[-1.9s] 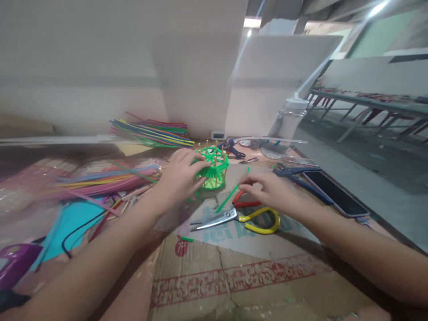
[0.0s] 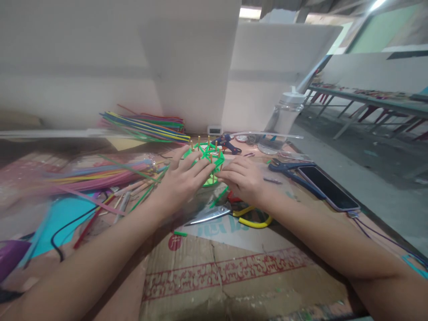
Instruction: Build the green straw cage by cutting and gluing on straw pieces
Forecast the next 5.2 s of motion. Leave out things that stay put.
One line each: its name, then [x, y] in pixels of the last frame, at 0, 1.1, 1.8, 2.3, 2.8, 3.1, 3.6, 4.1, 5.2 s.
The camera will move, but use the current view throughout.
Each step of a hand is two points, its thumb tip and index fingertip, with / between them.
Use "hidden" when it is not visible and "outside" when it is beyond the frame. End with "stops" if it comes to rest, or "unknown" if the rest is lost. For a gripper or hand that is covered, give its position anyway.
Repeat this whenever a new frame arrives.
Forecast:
left hand: [205, 178]/[216, 168] [186, 152]/[182, 157] [188, 157]/[181, 166] [199, 167]/[204, 165] [197, 175]/[208, 170] [199, 165]/[205, 158] [197, 162]/[206, 153] [182, 161]/[175, 162] [192, 193]/[194, 199]
right hand: [220, 176]/[217, 177] [225, 167]/[223, 165] [220, 176]/[217, 178] [220, 176]/[219, 175] [220, 177]/[220, 177] [220, 176]/[219, 176] [220, 177]/[219, 177] [229, 171]/[229, 172] [221, 193]/[218, 197]

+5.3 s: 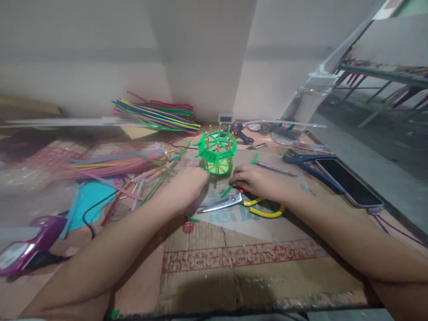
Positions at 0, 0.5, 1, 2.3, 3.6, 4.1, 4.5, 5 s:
long green straw: [237, 179] [239, 179] [237, 168] [251, 176] [251, 178] [251, 177] [252, 179] [280, 174]
short green straw piece: hidden [202, 181] [206, 176] [236, 173] [238, 175] [239, 174] [239, 175] [231, 176]
left hand: [203, 183]/[204, 188] [193, 187]/[196, 194] [204, 180]/[206, 185] [240, 178]/[236, 179] [243, 178]/[238, 181] [242, 177]/[233, 182] [244, 179]/[233, 185] [240, 180]/[240, 174]
right hand: [232, 184]/[228, 187] [226, 187]/[227, 191] [243, 167]/[235, 169] [242, 178]/[240, 183] [245, 177]/[241, 183] [245, 176]/[237, 178] [245, 178]/[238, 180] [246, 180]/[240, 180]

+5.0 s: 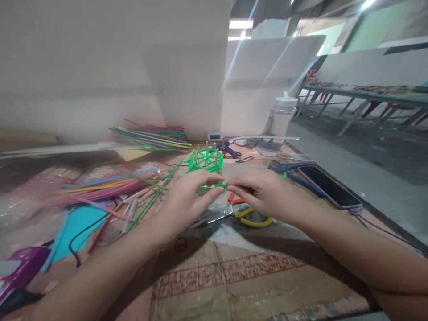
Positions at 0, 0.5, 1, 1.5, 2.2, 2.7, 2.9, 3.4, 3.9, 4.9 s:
long green straw: [251, 180] [228, 186] [226, 189] [227, 189] [256, 183] [232, 167] [240, 105] [256, 151] [264, 158] [245, 103]
short green straw piece: [214, 186] [221, 186] [222, 189] [220, 190] [221, 191] [209, 172] [215, 173] [224, 187] [224, 187] [207, 167]
left hand: [224, 190]/[224, 184] [226, 191]/[219, 194] [221, 192]/[221, 194] [224, 195]/[216, 195] [224, 197]/[220, 196] [211, 177]/[208, 186] [216, 179]/[212, 189] [225, 198]/[231, 192] [224, 193]/[226, 192] [210, 172]/[206, 180]
right hand: [229, 189]/[226, 191] [229, 187]/[226, 191] [228, 192]/[224, 193] [228, 191]/[226, 193] [226, 194]/[227, 195] [243, 192]/[233, 189] [229, 200]/[228, 197] [224, 180]/[231, 186] [226, 179]/[231, 185] [250, 210]/[226, 207]

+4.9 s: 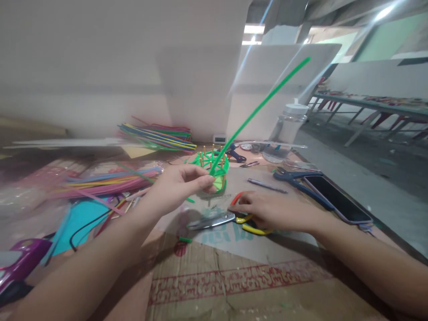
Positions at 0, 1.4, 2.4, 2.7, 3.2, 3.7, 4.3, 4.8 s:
scissors with red and yellow handles: [235, 217] [241, 195] [242, 192] [242, 202] [241, 203] [242, 204] [242, 205] [237, 211]
long green straw: [257, 110] [234, 155] [222, 74] [262, 143] [264, 138] [268, 137] [263, 149] [226, 194]
short green straw piece: [213, 172] hidden [201, 160] [214, 181] [216, 184] [217, 188] [217, 187] [202, 176]
left hand: [217, 178]/[212, 185] [237, 198]/[234, 200] [205, 167]/[199, 176] [217, 191]/[210, 196] [216, 193]/[211, 196] [217, 198]/[212, 205] [217, 198]/[213, 203] [205, 181]/[198, 188]
right hand: [253, 218]/[228, 213] [227, 207]/[234, 189] [241, 217]/[235, 199] [241, 225]/[235, 206] [234, 222]/[237, 210] [238, 230]/[233, 209] [234, 227]/[236, 212] [230, 223]/[229, 209]

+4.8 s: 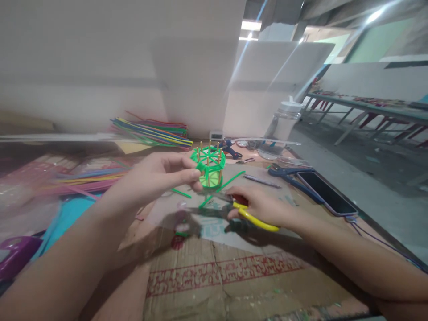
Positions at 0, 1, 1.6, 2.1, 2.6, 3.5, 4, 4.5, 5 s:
scissors with red and yellow handles: [233, 204] [220, 212] stops
long green straw: [223, 187] [224, 188] [227, 157] [169, 219] [150, 274] [245, 118] [272, 125] [281, 129] [276, 135]
short green straw piece: [200, 169] hidden hidden hidden hidden hidden [222, 182] [219, 186] [221, 182]
left hand: [203, 174]/[196, 181] [200, 190]/[198, 189] [204, 187]/[201, 187] [201, 185]/[197, 187] [196, 182]/[197, 184] [217, 177]/[213, 177] [225, 187]/[225, 174] [222, 182]/[224, 163] [222, 188]/[224, 187]
right hand: [227, 216]/[225, 203] [216, 198]/[216, 199] [228, 180]/[225, 163] [212, 208]/[205, 210] [188, 223]/[187, 223] [223, 161]/[212, 170] [223, 172]/[218, 175] [219, 179]/[221, 183] [223, 172]/[227, 177]

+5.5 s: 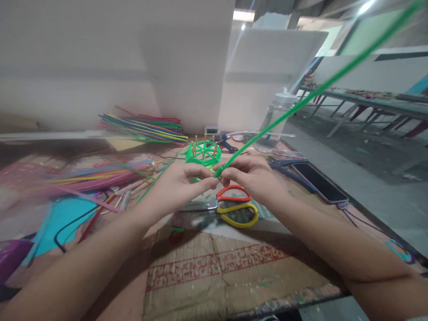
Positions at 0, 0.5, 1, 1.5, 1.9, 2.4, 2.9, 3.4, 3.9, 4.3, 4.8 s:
long green straw: [314, 95] [258, 115] [286, 105] [310, 117] [280, 133] [287, 134] [320, 132] [263, 124] [278, 117] [282, 131] [302, 136]
left hand: [218, 181]/[215, 188] [219, 180]/[220, 183] [218, 178]/[222, 182] [215, 178]/[213, 186] [213, 183]/[210, 192] [215, 184]/[214, 186] [220, 185]/[214, 192] [214, 181]/[208, 196] [216, 185]/[209, 200] [223, 191]/[220, 184] [222, 184]/[215, 185]
right hand: [216, 172]/[222, 182] [217, 167]/[222, 179] [217, 169]/[223, 179] [216, 176]/[215, 169] [214, 177]/[220, 182] [219, 169]/[225, 178] [213, 176]/[217, 185] [212, 181]/[217, 183] [210, 183]/[217, 185] [216, 168]/[222, 177] [217, 171]/[223, 179]

